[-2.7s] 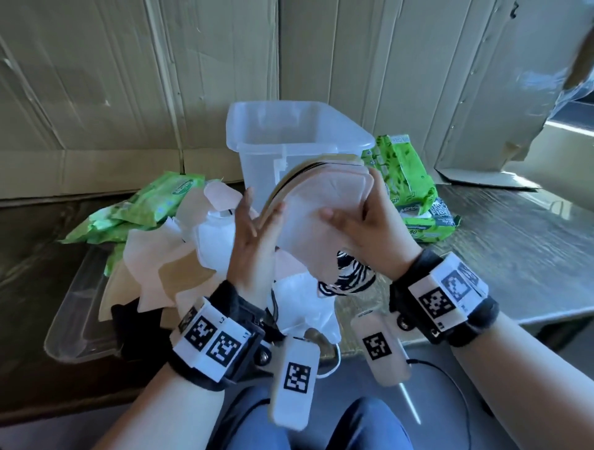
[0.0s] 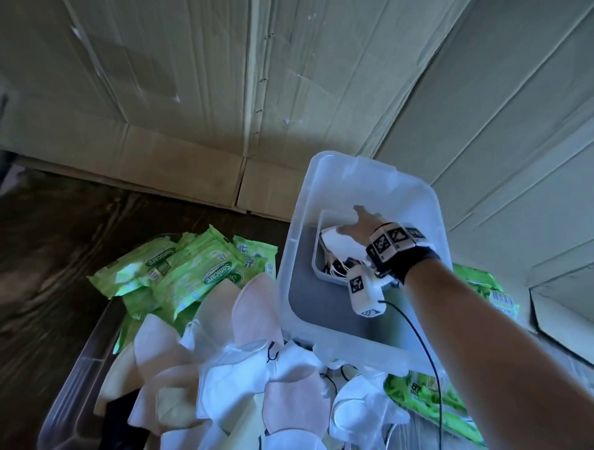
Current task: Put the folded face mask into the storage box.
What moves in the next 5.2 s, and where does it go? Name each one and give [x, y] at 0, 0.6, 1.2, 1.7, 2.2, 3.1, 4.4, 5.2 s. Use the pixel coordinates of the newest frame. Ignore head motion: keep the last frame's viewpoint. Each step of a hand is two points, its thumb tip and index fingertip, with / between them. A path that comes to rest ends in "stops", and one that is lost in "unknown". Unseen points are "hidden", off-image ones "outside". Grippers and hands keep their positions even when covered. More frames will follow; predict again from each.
pink face mask: [256, 311] [259, 310] [263, 333] [229, 398] [255, 425] [267, 385] [286, 413] [312, 420]
pink face mask with black loops: [297, 405] [297, 405] [301, 399] [360, 429] outside hidden hidden hidden
beige face mask: hidden hidden hidden outside outside [288, 434] outside outside
right hand: [336, 227]/[354, 206] [316, 388]/[297, 383] [321, 392]/[321, 384] outside/[375, 426] outside [341, 441]/[352, 414] outside outside

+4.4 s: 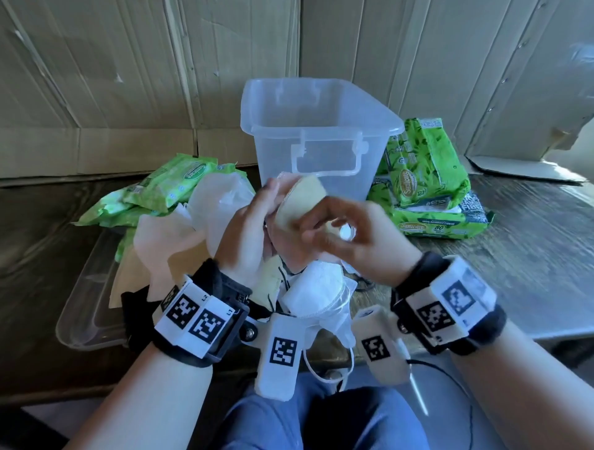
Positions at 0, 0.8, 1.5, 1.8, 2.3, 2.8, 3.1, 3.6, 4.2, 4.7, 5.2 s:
pink face mask: [283, 190] [305, 186] [296, 188] [292, 201] [287, 221] [282, 241] [279, 231] [268, 229] [292, 276] [290, 269] [263, 179]
beige face mask: [299, 212] [323, 242] [319, 227] [321, 233] [320, 197] hidden hidden hidden hidden hidden hidden
white face mask: [329, 315] [329, 315] [329, 315] [329, 315] [329, 315] [329, 315] [329, 315] [323, 291] [320, 237] [312, 229] [283, 204]
white face mask: [314, 288] [314, 288] [314, 288] [314, 288] [314, 288] [314, 288] [314, 288] [314, 272] hidden hidden [353, 210]
left hand: [281, 185]/[307, 191] [314, 233]/[323, 203] [312, 223]/[315, 210] [317, 236]/[318, 223] [282, 215]/[273, 176] [281, 221]/[294, 221] [269, 228]/[280, 213] [253, 228]/[268, 208] [319, 223]/[323, 224] [307, 236]/[300, 200] [291, 205]/[289, 188]
right hand: [307, 233]/[303, 232] [323, 219]/[323, 175] [330, 204]/[343, 197] [317, 203]/[315, 166] [332, 193]/[341, 192] [297, 240]/[295, 243] [329, 278]/[322, 257] [324, 281]/[334, 272] [326, 211]/[335, 197] [323, 196]/[345, 190] [356, 195]/[379, 198]

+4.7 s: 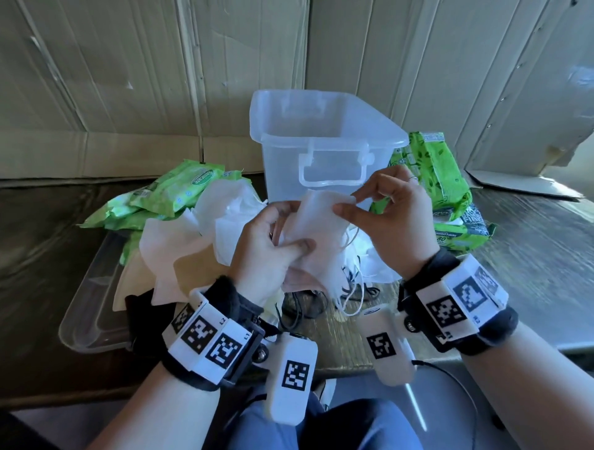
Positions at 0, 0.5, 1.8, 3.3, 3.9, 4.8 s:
pink face mask: [297, 276] [272, 186] [293, 286] hidden hidden hidden
white face mask: [320, 237] [292, 211] hidden hidden hidden hidden
white face mask: hidden [363, 219] [317, 240] [319, 211] [297, 250] [292, 248]
white face mask: [376, 264] [376, 264] [376, 264] [376, 264] [376, 264] [350, 245]
left hand: [313, 244]/[308, 208] [299, 213]/[298, 196] [313, 240]/[310, 201] [300, 216]/[259, 182] [304, 243]/[308, 225] [297, 249]/[296, 227]
right hand: [331, 205]/[354, 199] [362, 205]/[385, 208] [319, 208]/[330, 210] [331, 212]/[327, 182] [364, 226]/[357, 204] [353, 237]/[354, 225]

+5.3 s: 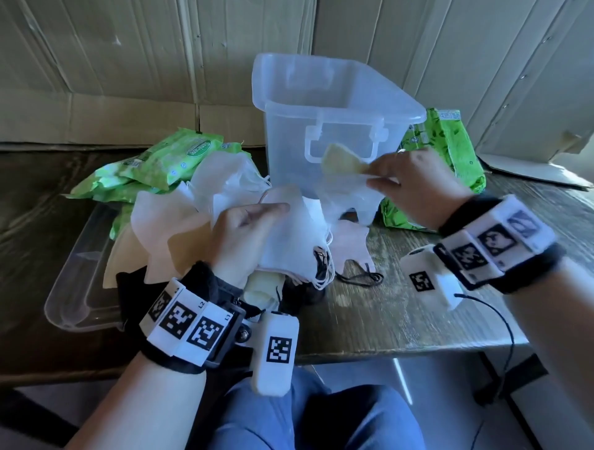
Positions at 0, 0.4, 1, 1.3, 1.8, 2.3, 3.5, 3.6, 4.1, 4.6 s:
white face mask: [295, 234] [320, 283] [302, 191] [320, 187] [313, 192] [320, 186] hidden hidden hidden hidden
white face mask: [351, 195] [354, 217] [363, 280] [357, 255] [375, 248] [352, 256] [342, 252] [344, 250] [344, 245] hidden
cream face mask with black loops: [342, 162] [318, 244] [316, 214] [312, 217] [320, 206] [296, 246] hidden hidden hidden [314, 233]
left hand: [292, 202]/[296, 206] [334, 241]/[329, 225] [312, 225]/[312, 213] [321, 234]/[329, 213] [306, 223]/[327, 206] [295, 180]/[337, 202] [331, 243]/[346, 224] [326, 244]/[336, 204] [317, 233]/[330, 208] [303, 209]/[319, 214]
right hand: [367, 174]/[362, 170] [346, 258]/[338, 270] [355, 240]/[364, 232] [342, 220]/[348, 216] [367, 216]/[372, 213] [332, 191]/[320, 209] [320, 225]/[338, 209] [322, 223]/[340, 198] [346, 224]/[362, 217] [340, 214]/[320, 212]

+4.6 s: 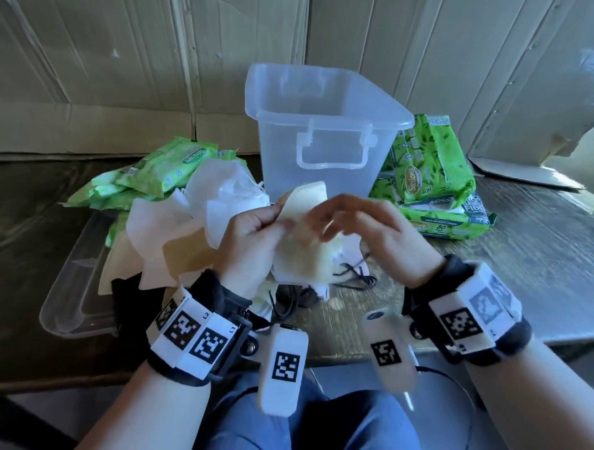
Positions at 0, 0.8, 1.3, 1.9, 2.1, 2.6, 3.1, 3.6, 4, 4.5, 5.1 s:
cream face mask with black loops: [304, 237] [298, 224] [216, 204] [141, 209] [146, 211] [213, 223] hidden hidden hidden hidden hidden
white face mask: [221, 184] [221, 184] [221, 184] [221, 184] [226, 207] [277, 149] [292, 204] [286, 206] [278, 210] [276, 209] [277, 218]
white face mask: hidden hidden hidden hidden hidden [288, 230] [288, 230] [288, 230] [344, 243] [366, 164] [306, 226]
left hand: [294, 213]/[310, 218] [285, 224]/[304, 177] [216, 202]/[210, 181] [132, 198]/[125, 172] [134, 201]/[130, 175] [205, 181]/[219, 193] [303, 189]/[282, 225] [265, 199]/[242, 150] [258, 196]/[269, 181] [269, 205]/[272, 183] [302, 221]/[304, 215]
right hand: [329, 218]/[310, 216] [298, 244]/[308, 181] [298, 214]/[293, 189] [236, 249]/[223, 182] [238, 221]/[240, 194] [299, 132]/[319, 136] [302, 193]/[323, 190] [335, 235]/[323, 168] [343, 240]/[328, 210] [379, 155]/[373, 118] [306, 205]/[300, 166]

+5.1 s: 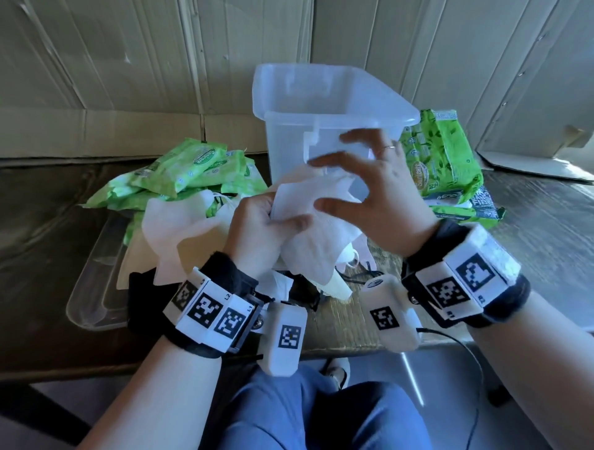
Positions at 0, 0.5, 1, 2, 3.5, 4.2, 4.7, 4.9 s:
white face mask: [286, 216] [289, 225] [293, 212] [302, 185] hidden [299, 169] [289, 196] [285, 196]
white face mask: [314, 223] [303, 170] [313, 230] [317, 229] [338, 232] [334, 221] [338, 231] [361, 191]
left hand: [310, 218]/[311, 212] [249, 159]/[293, 197] [308, 220]/[308, 228] [318, 217]/[308, 156] [315, 236]/[313, 182] [272, 189]/[299, 202] [281, 205]/[289, 199] [268, 201]/[259, 163]
right hand: [313, 203]/[307, 165] [321, 195]/[324, 187] [308, 198]/[321, 186] [311, 215]/[314, 194] [331, 216]/[331, 199] [329, 206]/[330, 200] [338, 222]/[314, 205] [384, 168]/[357, 141]

